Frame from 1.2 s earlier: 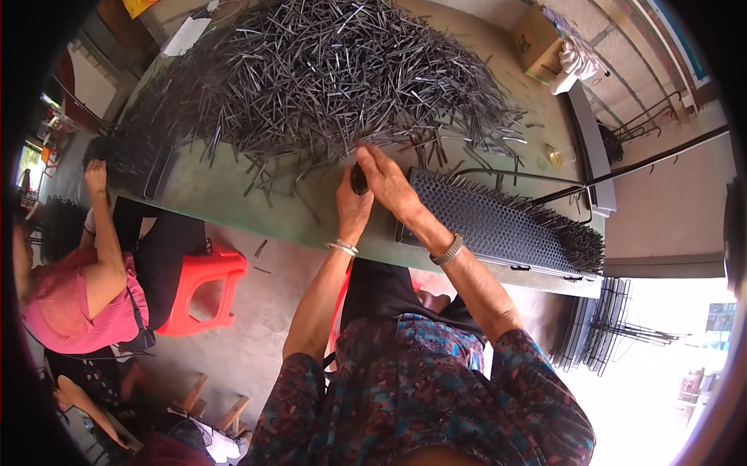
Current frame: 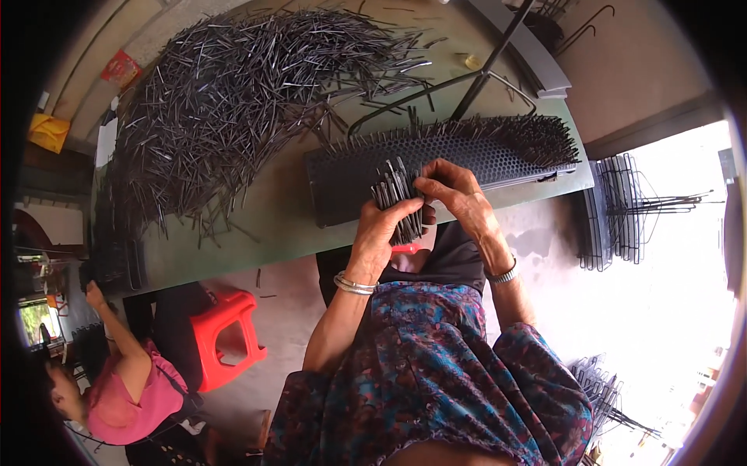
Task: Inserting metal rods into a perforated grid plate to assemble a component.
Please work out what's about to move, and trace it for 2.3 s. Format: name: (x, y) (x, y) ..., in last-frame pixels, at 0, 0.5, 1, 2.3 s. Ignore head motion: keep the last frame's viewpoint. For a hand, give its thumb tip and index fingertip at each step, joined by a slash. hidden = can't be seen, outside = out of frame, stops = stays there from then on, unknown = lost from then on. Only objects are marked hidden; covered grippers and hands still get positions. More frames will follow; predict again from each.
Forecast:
bundle of dark metal rods: (398, 202) (411, 210) (407, 206) (416, 207)
left hand: (419, 202)/(420, 192) (432, 211)/(430, 207) (427, 204)/(428, 201) (434, 205)/(434, 211)
right hand: (419, 183)/(424, 186) (438, 181)/(435, 180) (456, 178)/(453, 178) (490, 124)/(490, 122)

